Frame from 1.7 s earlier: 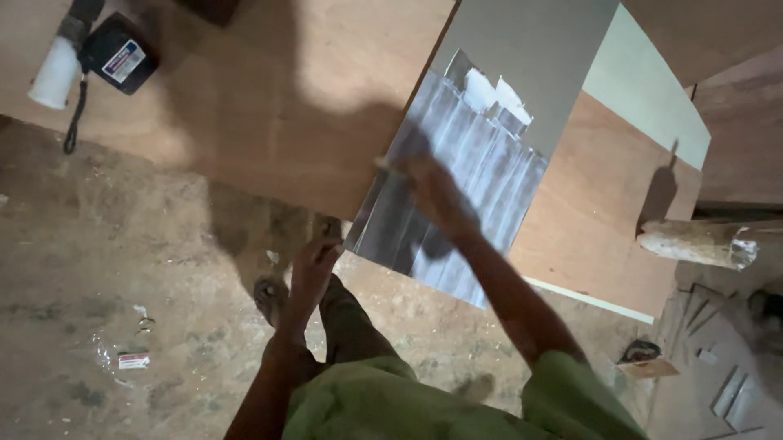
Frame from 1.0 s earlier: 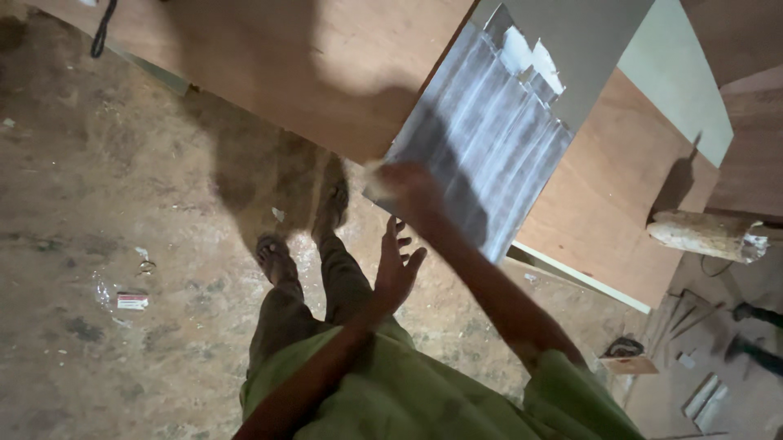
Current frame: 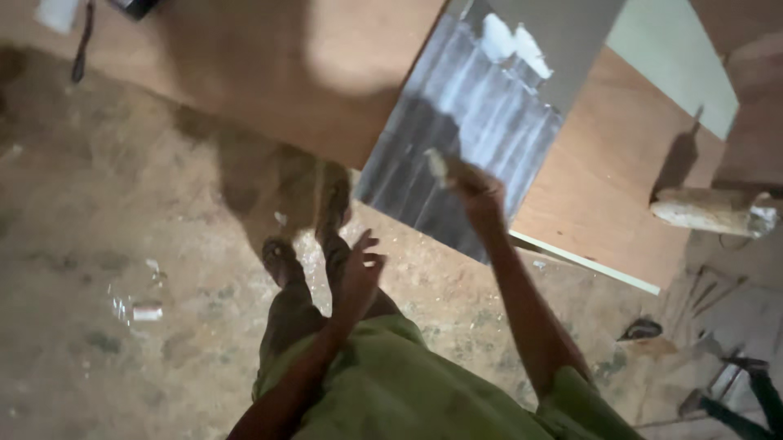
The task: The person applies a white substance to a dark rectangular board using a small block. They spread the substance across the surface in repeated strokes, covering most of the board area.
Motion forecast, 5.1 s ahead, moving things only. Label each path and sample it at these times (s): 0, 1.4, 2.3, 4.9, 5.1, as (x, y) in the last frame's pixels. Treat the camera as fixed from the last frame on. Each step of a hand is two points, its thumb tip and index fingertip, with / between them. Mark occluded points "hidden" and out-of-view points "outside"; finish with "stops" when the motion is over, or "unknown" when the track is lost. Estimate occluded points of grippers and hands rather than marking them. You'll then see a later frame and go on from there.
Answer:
dark grey rectangular board: (504, 59) (514, 73) (500, 88) hidden (547, 59)
small flat spreader block: (444, 167) (548, 233) (477, 291) (592, 254) (619, 217)
left hand: (385, 256)/(372, 227) (341, 192)/(348, 196) (333, 218)/(332, 214) unknown
right hand: (452, 178)/(451, 164) (561, 235)/(555, 231) (483, 297)/(480, 280) (619, 257)/(595, 249) (633, 225)/(623, 218)

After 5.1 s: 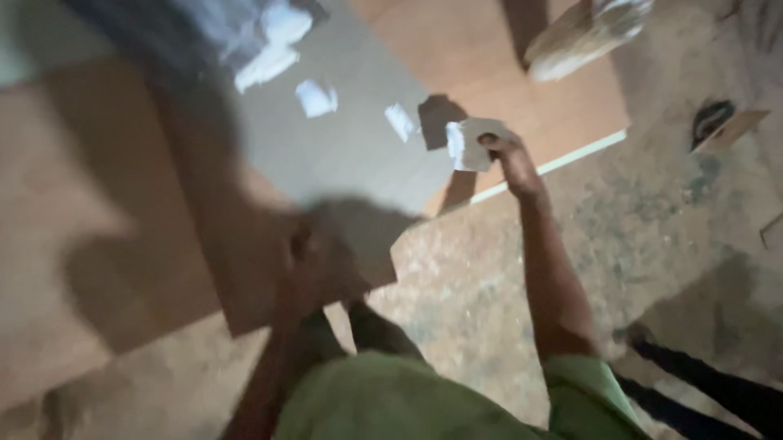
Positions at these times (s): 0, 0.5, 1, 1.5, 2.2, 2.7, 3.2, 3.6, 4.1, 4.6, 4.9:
dark grey rectangular board: (284, 73) (275, 90) (291, 169) (281, 140) (261, 109) stops
small flat spreader block: (473, 144) (446, 171) (385, 251) (386, 239) (303, 160) (214, 96) (168, 80) (153, 68) (180, 104) (173, 116) (215, 209)
left hand: (313, 245)/(294, 222) (326, 264)/(291, 249) (232, 280)/(205, 269) (235, 278)/(211, 259) (271, 330)/(247, 333) (276, 314)/(248, 323) (278, 313)/(239, 330) (289, 309)/(256, 327) (284, 310)/(259, 323) (302, 310)/(292, 306) (300, 312)/(289, 304)
right hand: (490, 143)/(481, 140) (456, 164)/(445, 157) (397, 249)/(392, 241) (400, 241)/(393, 233) (311, 162)/(316, 153) (221, 104)/(220, 91) (180, 94)/(168, 85) (168, 73)/(157, 70) (189, 108)/(187, 107) (185, 117)/(177, 116) (227, 209)/(232, 206)

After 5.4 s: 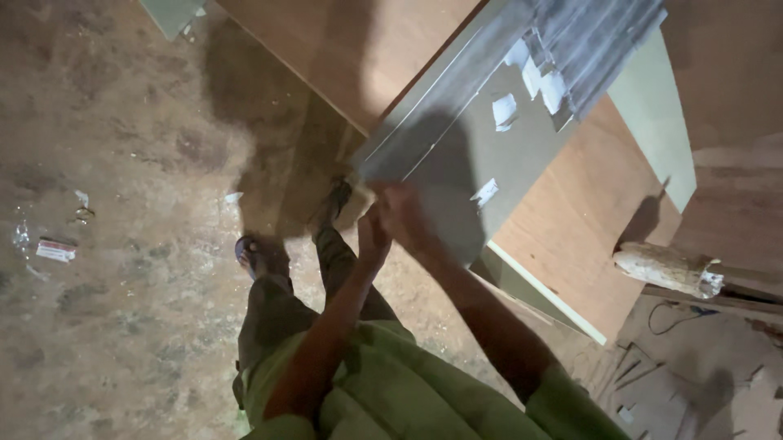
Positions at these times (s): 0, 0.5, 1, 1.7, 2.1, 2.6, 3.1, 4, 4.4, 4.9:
small flat spreader block: (365, 186) outside (476, 9) (450, 67) (345, 189) (569, 23) (538, 31) (499, 130) outside (461, 73)
left hand: (395, 213)/(396, 208) (408, 226)/(391, 214) (408, 236)/(393, 211) (417, 217)/(405, 212) (414, 220)/(399, 202) (416, 222)/(408, 214) (417, 218)/(412, 216) (363, 216)/(365, 202) (329, 175)/(329, 172) (337, 165)/(336, 165)
right hand: (383, 197)/(373, 184) (552, 7)/outside (507, 17)/outside (459, 73)/(449, 60) (370, 196)/(361, 181) (566, 37)/(565, 21) (545, 38)/(538, 33) (501, 140)/(496, 129) (559, 5)/outside (478, 87)/(472, 76)

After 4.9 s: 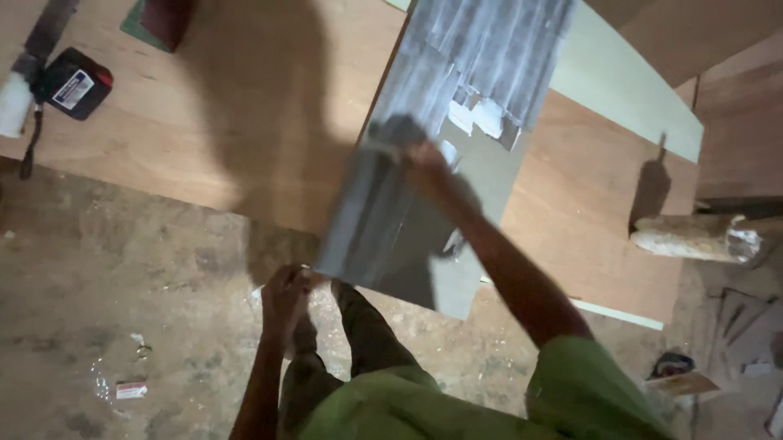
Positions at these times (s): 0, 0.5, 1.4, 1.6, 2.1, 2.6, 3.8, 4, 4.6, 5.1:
dark grey rectangular board: (448, 117) (448, 117) (456, 126) (440, 146) (467, 108) (448, 127) (444, 113) (449, 117) (443, 127) (450, 111)
small flat spreader block: (384, 149) (385, 232) (410, 206) (374, 281) (502, 99) (462, 164) (483, 102) (481, 69) (401, 261) (429, 193)
left hand: (304, 273)/(305, 271) (311, 272)/(303, 270) (326, 277)/(319, 276) (326, 273)/(319, 277) (325, 284)/(323, 280) (324, 276)/(319, 276) (322, 280)/(317, 278) (326, 280)/(319, 275) (330, 268)/(320, 267) (329, 269)/(322, 264)
right hand: (404, 155)/(396, 147) (393, 243)/(385, 231) (421, 219)/(414, 205) (391, 288)/(379, 283) (512, 108)/(505, 96) (465, 171)/(462, 170) (495, 123)/(482, 104) (491, 80)/(485, 70) (416, 265)/(401, 254) (445, 223)/(438, 207)

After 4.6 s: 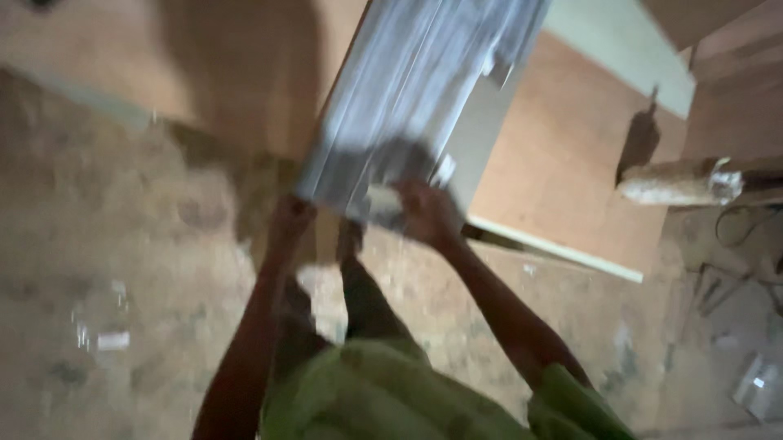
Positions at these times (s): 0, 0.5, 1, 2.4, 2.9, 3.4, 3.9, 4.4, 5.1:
dark grey rectangular board: (434, 67) (442, 47) (435, 46) (442, 47) (438, 52) (440, 41) (438, 43) (412, 104) (435, 42)
small flat spreader block: (385, 193) (417, 127) outside (414, 76) (368, 183) (468, 101) (497, 56) (423, 207) (498, 78)
left hand: (314, 210)/(305, 210) (313, 209)/(306, 205) (299, 199)/(290, 192) (287, 202)/(288, 191) (292, 187)/(293, 185) (303, 222)/(308, 220) (320, 215)/(318, 214) (320, 210)/(316, 204) (322, 216)/(320, 216)
right hand: (401, 198)/(386, 186) (432, 159)/(426, 142) (434, 20)/(425, 12) (416, 94)/(409, 85) (385, 198)/(362, 185) (469, 130)/(467, 105) (492, 70)/(485, 52) (429, 213)/(414, 202) (508, 95)/(500, 74)

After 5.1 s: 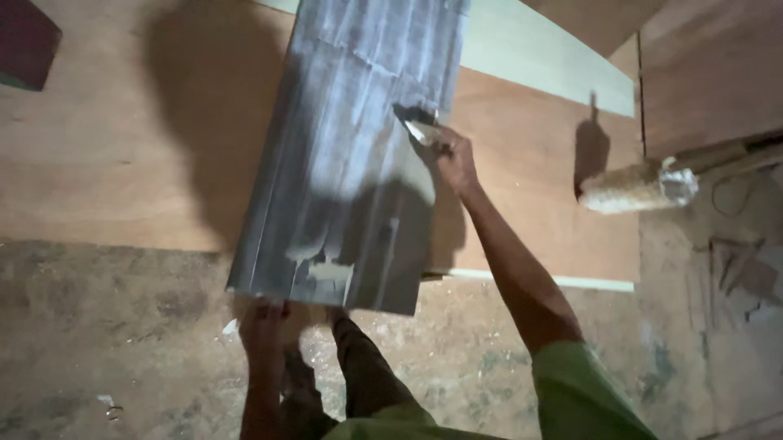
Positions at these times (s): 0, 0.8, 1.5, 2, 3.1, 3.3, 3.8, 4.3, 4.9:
dark grey rectangular board: (357, 110) (357, 125) (351, 124) (355, 122) (344, 165) (355, 153) (369, 154) (357, 169) (374, 110)
small flat spreader block: (423, 133) (399, 120) (410, 172) (418, 117) (418, 327) (406, 333) (430, 320) (336, 278) (457, 155)
left hand: (276, 303)/(275, 302) (270, 305)/(270, 304) (262, 304)/(262, 305) (246, 309)/(249, 307) (227, 298)/(189, 274) (232, 297)/(211, 270) (272, 298)/(233, 275) (279, 295)/(282, 297) (272, 302)/(278, 304)
right hand: (438, 147)/(425, 130) (409, 122)/(398, 112) (416, 181)/(407, 174) (421, 119)/(414, 111) (411, 339)/(414, 312) (407, 345)/(405, 319) (423, 333)/(428, 310) (345, 284)/(334, 277) (466, 158)/(456, 154)

